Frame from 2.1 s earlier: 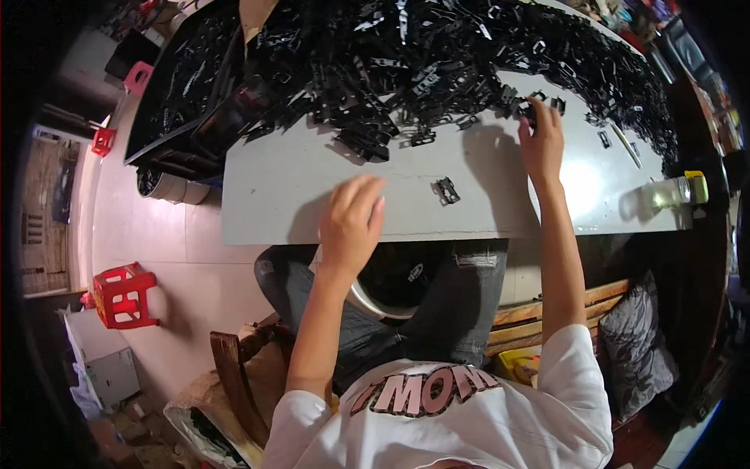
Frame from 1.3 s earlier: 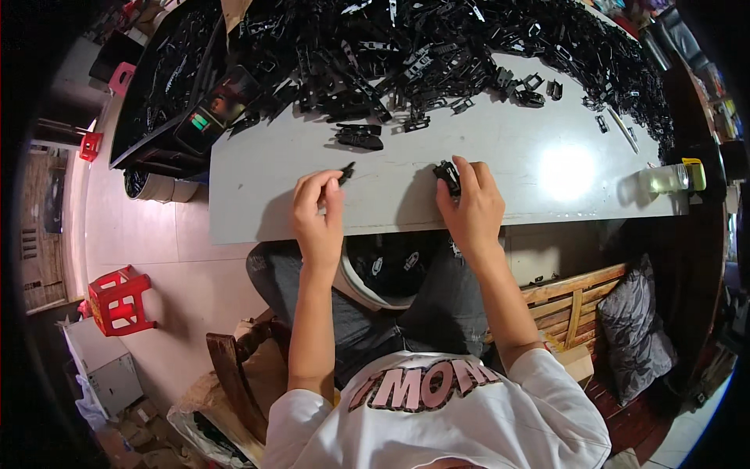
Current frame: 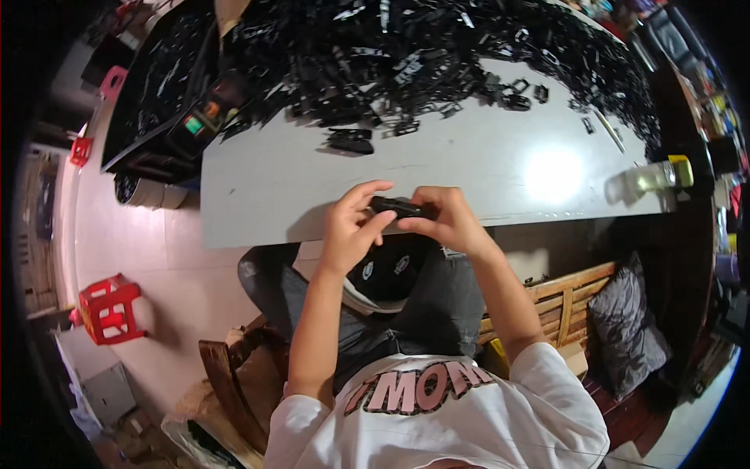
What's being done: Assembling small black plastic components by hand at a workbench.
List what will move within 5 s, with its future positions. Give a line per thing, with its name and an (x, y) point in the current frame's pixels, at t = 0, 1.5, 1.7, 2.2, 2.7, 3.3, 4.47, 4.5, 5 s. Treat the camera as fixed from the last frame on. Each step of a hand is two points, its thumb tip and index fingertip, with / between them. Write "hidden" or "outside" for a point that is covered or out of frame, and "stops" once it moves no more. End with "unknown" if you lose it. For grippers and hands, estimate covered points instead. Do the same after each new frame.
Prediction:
long black plastic clip: (349, 145) (362, 178) (360, 178) (389, 186) (395, 197) (402, 206) (392, 193) stops
black plastic clip cover: hidden (516, 117) (529, 125) (502, 162) (492, 171) (453, 165) (423, 190) (421, 191) (424, 197)
left hand: (394, 214)/(390, 184) (365, 191)/(359, 181) (360, 189)/(356, 175) (379, 191)/(377, 174) (391, 196)/(392, 184) (398, 204)/(400, 198) (393, 195)/(398, 184) (393, 194)/(397, 182) (407, 198)/(402, 179)
right hand: (404, 224)/(418, 211) (512, 120)/(520, 109) (522, 123)/(535, 115) (522, 166)/(519, 156) (496, 179)/(487, 160) (454, 177)/(450, 157) (433, 195)/(428, 173) (429, 200)/(423, 177) (420, 209)/(425, 194)

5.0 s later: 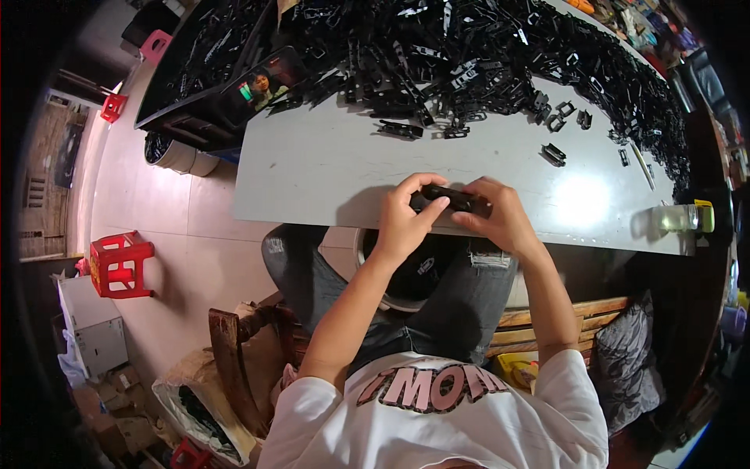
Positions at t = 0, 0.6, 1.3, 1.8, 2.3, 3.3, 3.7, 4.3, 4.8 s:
black plastic clip cover: (553, 155) (553, 155) (553, 155) (553, 155) (559, 159) (507, 186) (470, 197) (465, 203) hidden
long black plastic clip: (400, 129) (400, 129) (409, 131) (429, 158) (445, 195) (446, 197) (442, 194) (443, 197) (442, 220)
small black plastic frame: (456, 132) (456, 132) (455, 161) (497, 170) (508, 189) hidden hidden hidden hidden
left hand: (448, 200)/(445, 181) (425, 193)/(428, 175) (401, 151)/(408, 131) (430, 163)/(429, 136) (447, 201)/(444, 180) (441, 202)/(441, 183) (442, 204)/(443, 182) (448, 200)/(450, 177) (439, 227)/(444, 211)
right hand: (458, 212)/(464, 199) (444, 208)/(447, 208) (463, 158)/(467, 150) (495, 174)/(492, 161) (559, 165)/(559, 142) (513, 199)/(503, 178) (474, 210)/(468, 188) (457, 214)/(463, 193) (452, 224)/(462, 224)

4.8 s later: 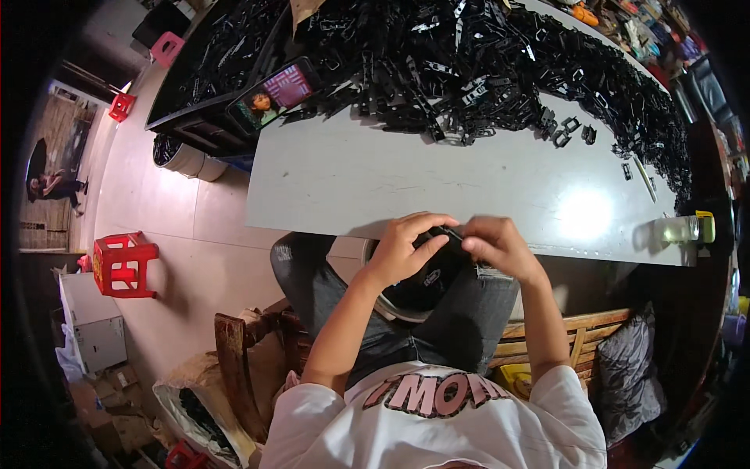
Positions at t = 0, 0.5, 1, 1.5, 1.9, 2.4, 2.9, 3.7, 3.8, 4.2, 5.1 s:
small black plastic frame: hidden (481, 154) (503, 187) (503, 187) (503, 187) (505, 188) hidden hidden hidden hidden hidden
long black plastic clip: hidden (404, 129) (418, 139) (434, 206) (440, 204) (454, 204) (448, 204) (450, 208) (448, 208) (443, 204) hidden
black plastic clip cover: (560, 137) (560, 137) (560, 137) (557, 157) (549, 184) (517, 185) (491, 201) (475, 214) (474, 214) hidden hidden
left hand: (446, 240)/(451, 224) (438, 226)/(442, 207) (398, 154)/(402, 135) (434, 210)/(436, 195) (435, 212)/(438, 196) (438, 212)/(442, 202) (445, 215)/(446, 192) (451, 215)/(453, 192) (447, 216)/(450, 194) (440, 207)/(444, 191) (427, 140)/(438, 125)
right hand: (459, 237)/(468, 238) (489, 152)/(490, 150) (542, 169)/(546, 164) (559, 167)/(558, 149) (553, 193)/(562, 181) (519, 197)/(517, 178) (490, 213)/(487, 191) (462, 222)/(473, 215) (458, 221)/(471, 220) (459, 217)/(461, 218) (526, 155)/(522, 170)

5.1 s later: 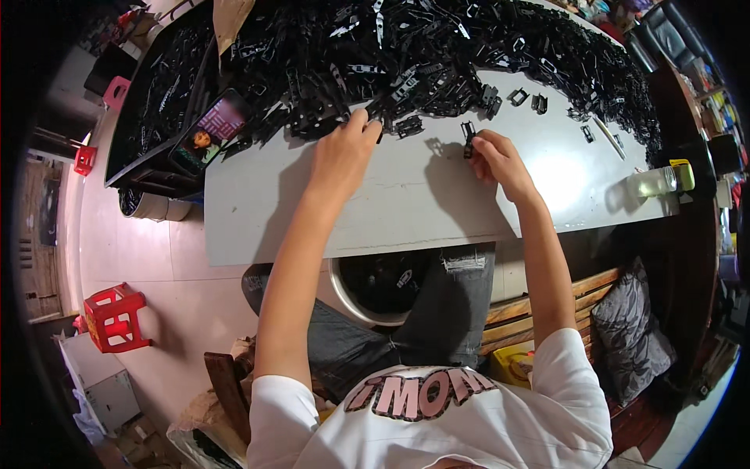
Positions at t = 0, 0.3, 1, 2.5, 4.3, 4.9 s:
long black plastic clip: (375, 129) (388, 184) (388, 198) (397, 199) (393, 203) (382, 202)
black plastic clip cover: (469, 138) (466, 168) (469, 165) (487, 159) (427, 195) (407, 209)
small black plastic frame: hidden (454, 160) (450, 169) (446, 188) stops
left hand: (366, 144)/(376, 127) (394, 186)/(387, 170) (393, 201)/(386, 186) (399, 207)/(391, 191) (398, 212)/(393, 193) (395, 205)/(391, 183)
right hand: (473, 139)/(472, 155) (465, 151)/(478, 168) (471, 172)/(468, 163) (489, 165)/(485, 147) (434, 198)/(429, 179) (401, 222)/(402, 195)

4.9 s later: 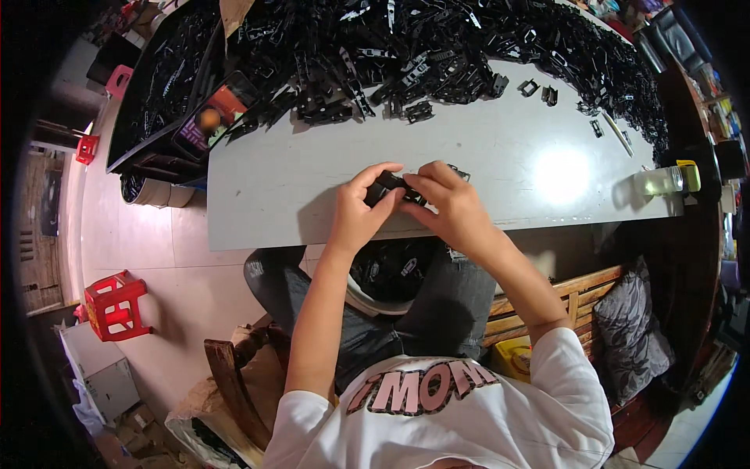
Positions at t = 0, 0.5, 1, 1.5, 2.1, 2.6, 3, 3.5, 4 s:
long black plastic clip: (389, 186) (368, 189) hidden hidden hidden hidden hidden hidden hidden
long black plastic clip: hidden hidden (309, 110) (351, 146) (395, 193) (395, 192) (398, 192) (390, 200) (388, 205)
black plastic clip cover: hidden hidden hidden (488, 141) (489, 155) (474, 168) (453, 174) (415, 200) (418, 208)
left hand: (402, 190)/(399, 168) (363, 177)/(366, 165) (314, 121)/(306, 96) (351, 152)/(348, 137) (391, 194)/(395, 187) (393, 200)/(396, 185) (395, 202)/(398, 185) (402, 204)/(404, 184) (398, 211)/(401, 185)
right hand: (408, 208)/(410, 180) (447, 154)/(441, 146) (505, 107)/(496, 95) (500, 125)/(495, 129) (503, 149)/(497, 139) (470, 171)/(477, 157) (451, 185)/(455, 168) (417, 210)/(413, 189) (405, 219)/(422, 208)

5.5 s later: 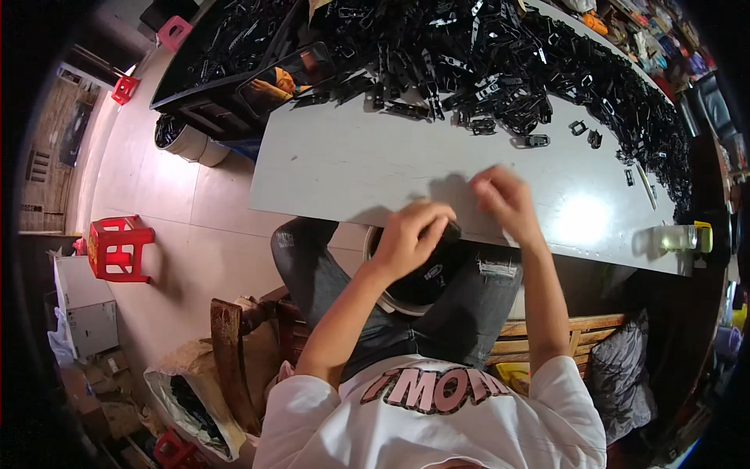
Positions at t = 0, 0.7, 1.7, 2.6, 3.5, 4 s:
black plastic clip cover: (534, 141) (534, 141) (534, 141) (534, 141) (515, 183) (481, 213)
small black plastic frame: hidden (495, 194) (505, 188) (504, 179) hidden hidden
long black plastic clip: (405, 110) (405, 110) (405, 110) (412, 107) (461, 214) (462, 205)
left hand: (444, 213)/(450, 212) (474, 223)/(481, 204) (474, 207)/(481, 192) (407, 119)/(412, 103) (454, 203)/(457, 198) (452, 199)/(457, 191)
right hand: (473, 185)/(477, 185) (489, 202)/(488, 177) (522, 185)/(528, 178) (515, 168)/(521, 168) (518, 194)/(521, 178) (482, 222)/(482, 198)

